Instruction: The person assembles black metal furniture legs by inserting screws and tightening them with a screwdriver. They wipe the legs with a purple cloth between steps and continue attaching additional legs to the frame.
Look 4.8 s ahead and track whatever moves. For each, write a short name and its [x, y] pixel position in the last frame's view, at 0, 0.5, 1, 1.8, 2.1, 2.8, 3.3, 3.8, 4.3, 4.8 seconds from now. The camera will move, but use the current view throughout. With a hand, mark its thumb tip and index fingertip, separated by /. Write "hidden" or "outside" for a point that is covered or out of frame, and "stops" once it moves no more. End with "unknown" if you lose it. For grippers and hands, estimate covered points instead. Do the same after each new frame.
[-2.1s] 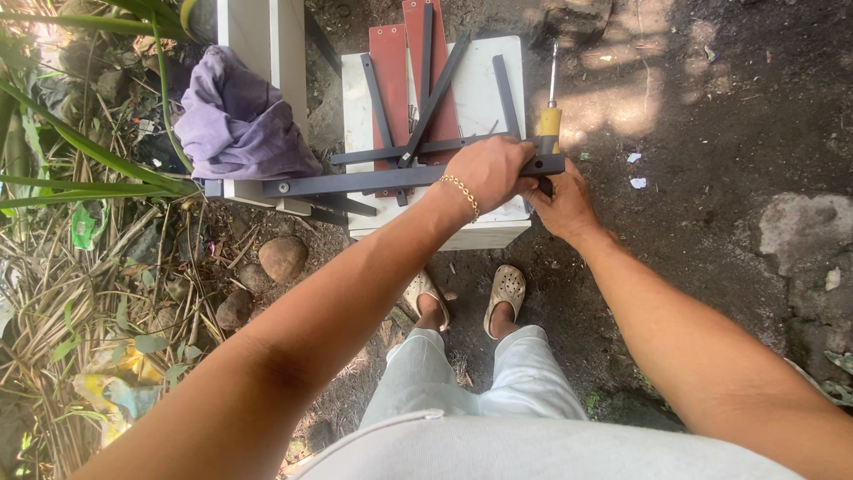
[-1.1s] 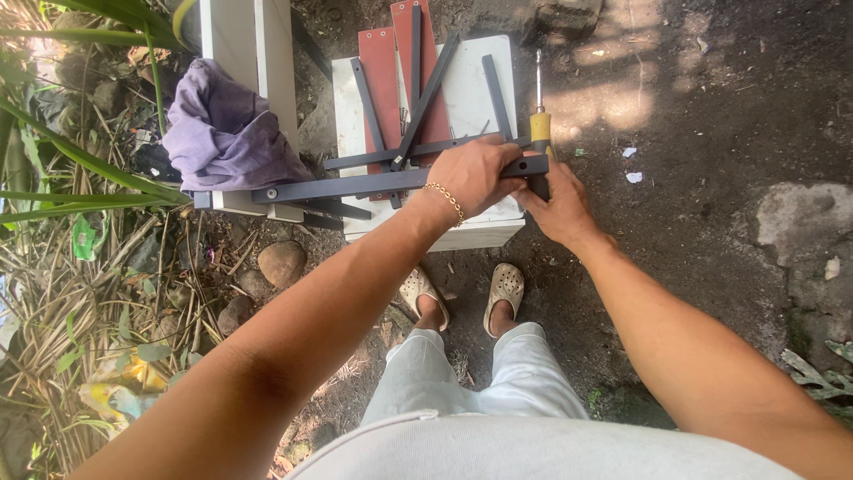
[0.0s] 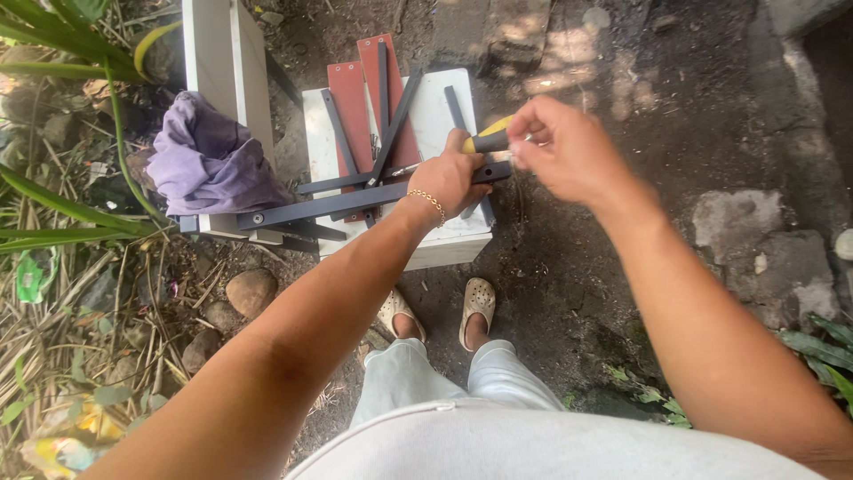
yellow and black screwdriver: [477, 144] [477, 146] [477, 144] [477, 146] [476, 146] [483, 142] [528, 130] [513, 129] [510, 127] [490, 137]
long black metal crossbar: [376, 197] [369, 199] [366, 198] [367, 198] [368, 197] [373, 192] [360, 191] stops
small silver screw: [525, 139] [492, 168] [487, 178] [484, 178] [483, 179] [480, 176] [480, 176] [473, 174] stops
left hand: [486, 193]/[480, 169] [486, 196]/[485, 169] [484, 195]/[483, 171] [485, 195]/[482, 172] [482, 197]/[483, 171] [483, 194]/[481, 168] [475, 187]/[465, 170] stops
right hand: [521, 150]/[518, 140] [496, 166]/[496, 144] [489, 181]/[489, 165] [483, 186]/[491, 164] [490, 184]/[490, 170] [509, 153]/[505, 118] [543, 116]/[560, 61] [518, 125]/[530, 65] [517, 126]/[518, 70] [511, 150]/[481, 107]

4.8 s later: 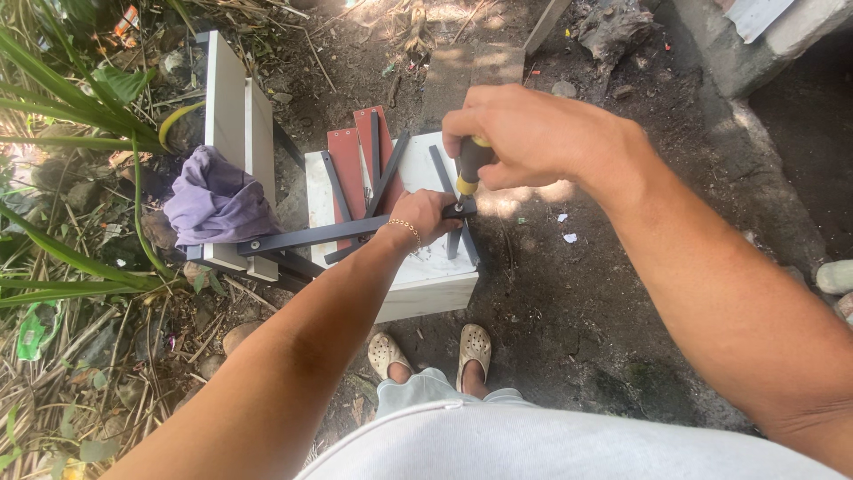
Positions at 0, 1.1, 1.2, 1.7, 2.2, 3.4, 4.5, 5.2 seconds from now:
right hand: [487, 181]/[462, 148] [481, 172]/[457, 141] [479, 168]/[457, 137] [476, 175]/[448, 133] [447, 159]/[467, 132] [451, 149]/[479, 110] [448, 148]/[483, 112] [462, 165]/[456, 127]

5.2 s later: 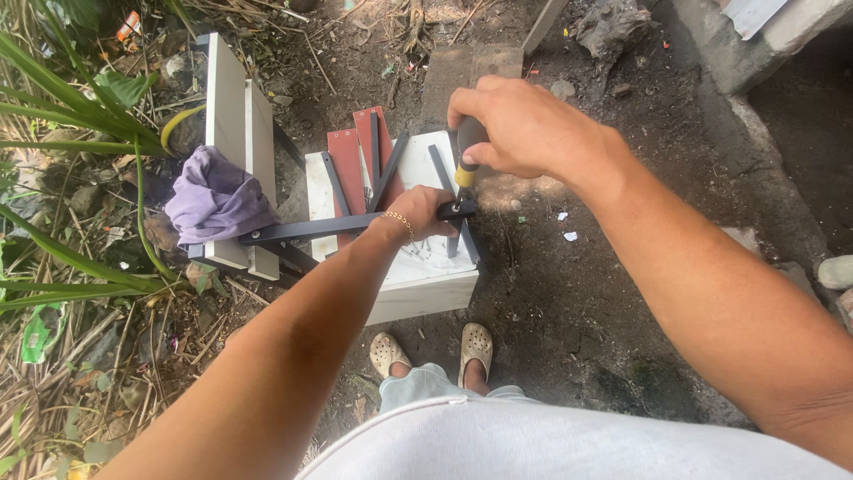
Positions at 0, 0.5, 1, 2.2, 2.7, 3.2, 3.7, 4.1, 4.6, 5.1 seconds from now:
left hand: [449, 236]/[450, 210] [423, 232]/[446, 195] [447, 229]/[450, 199] [453, 216]/[449, 201] [453, 219]/[449, 199] [404, 226]/[410, 208] [436, 226]/[417, 204] [430, 229]/[415, 205] [453, 224]/[442, 201] [453, 223]/[446, 200]
right hand: [463, 163]/[457, 125] [461, 172]/[450, 135] [463, 173]/[453, 138] [450, 155]/[450, 118] [456, 171]/[430, 117] [461, 169]/[451, 129] [462, 176]/[452, 130] [461, 176]/[458, 127] [458, 175]/[453, 126] [465, 183]/[451, 136]

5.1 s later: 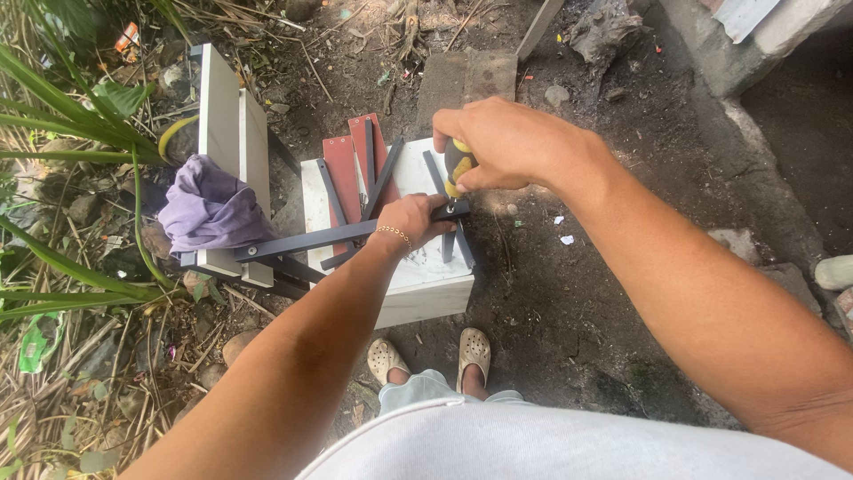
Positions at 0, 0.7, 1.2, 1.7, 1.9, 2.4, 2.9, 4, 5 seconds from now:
left hand: [452, 228]/[445, 205] [452, 227]/[438, 213] [453, 227]/[443, 206] [449, 227]/[443, 205] [444, 227]/[445, 198] [417, 232]/[417, 211] [432, 236]/[425, 210] [453, 227]/[444, 208] [455, 225]/[444, 211]
right hand: [463, 188]/[448, 142] [455, 181]/[456, 134] [465, 166]/[434, 135] [433, 161]/[442, 131] [437, 152]/[448, 129] [453, 146]/[463, 127] [455, 149]/[465, 132] [452, 172]/[459, 132] [430, 171]/[442, 128]

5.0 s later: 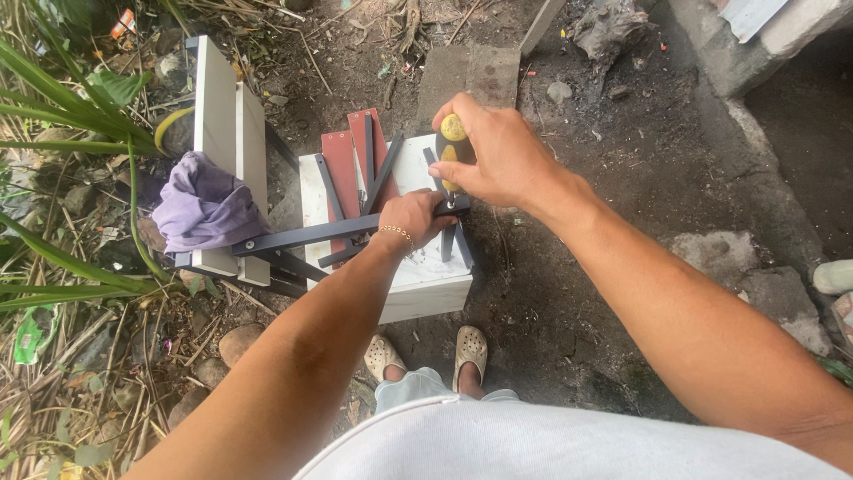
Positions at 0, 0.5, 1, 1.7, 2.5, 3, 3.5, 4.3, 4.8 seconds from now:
yellow and black screwdriver: [452, 153] [447, 159] [449, 170] [450, 154] [486, 64] [496, 136] [511, 149] [517, 177] [534, 183]
long black metal crossbar: [350, 227] [349, 226] [350, 226] [350, 227] [268, 155] [259, 170] [269, 171] stops
black metal leg with screw hole in its end: [448, 241] [447, 241] [447, 243] [447, 243] [358, 123] [298, 137] [296, 145] [299, 146] [304, 147]
small silver screw: [450, 204] [449, 205] [448, 204] [448, 203] [297, 77] [257, 82] [255, 97] [252, 94] [263, 92]
left hand: [454, 222]/[443, 207] [454, 224]/[442, 207] [452, 223]/[435, 209] [450, 226]/[439, 195] [299, 164]/[278, 155] [273, 158]/[253, 152] [277, 168]/[252, 155] [277, 161]/[254, 161] [269, 155]/[263, 138]
right hand: [429, 169]/[442, 125] [439, 186]/[432, 135] [440, 199]/[434, 160] [438, 179]/[444, 134] [479, 78]/[487, 29] [487, 149]/[493, 109] [500, 162]/[507, 127] [505, 195]/[514, 161] [524, 189]/[547, 156]

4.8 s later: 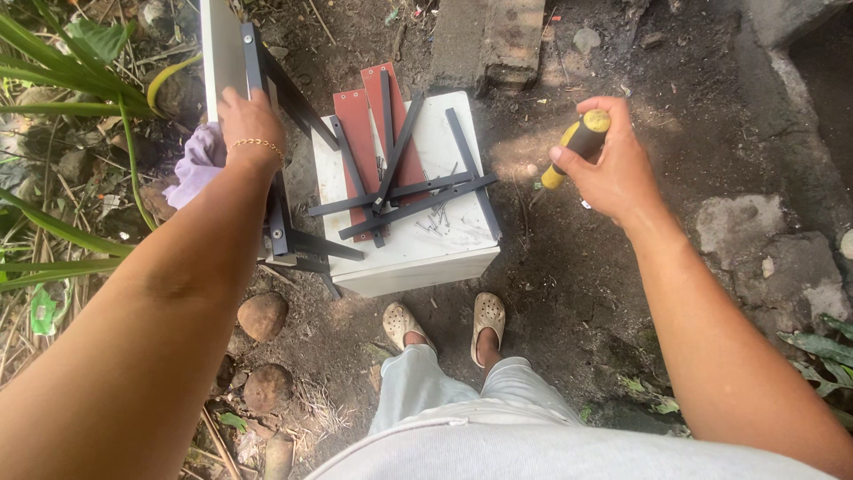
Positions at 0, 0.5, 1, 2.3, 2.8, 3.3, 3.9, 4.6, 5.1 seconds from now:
yellow and black screwdriver: [570, 152] [492, 184] [478, 215] [437, 219] stops
purple cloth: [195, 165] [195, 165] [195, 165] [236, 181] [188, 154] [311, 99] [492, 176] [448, 157] [485, 144]
long black metal crossbar: [268, 140] [268, 136] [236, 122] stops
black metal leg with screw hole in its end: [300, 104] [303, 97] [286, 89] stops
black metal leg bar: [400, 149] [400, 149] [400, 149] [400, 149] [400, 149] [400, 149] [401, 117] [444, 117] [454, 205]
left hand: [261, 114]/[253, 94] [285, 133]/[247, 91] [278, 114]/[243, 90] [207, 99]/[210, 109] [145, 108]/[145, 99] [292, 10]/[284, 3] [397, 179]/[368, 171] [441, 212]/[436, 207] [436, 265]/[414, 260]
right hand: [553, 153]/[581, 113] [525, 176]/[537, 177] [500, 221]/[509, 217] [473, 228]/[482, 229] [459, 202]/[460, 198] [418, 94]/[379, 110] [522, 152]/[488, 156] [442, 166]/[436, 170] [473, 137]/[471, 145]

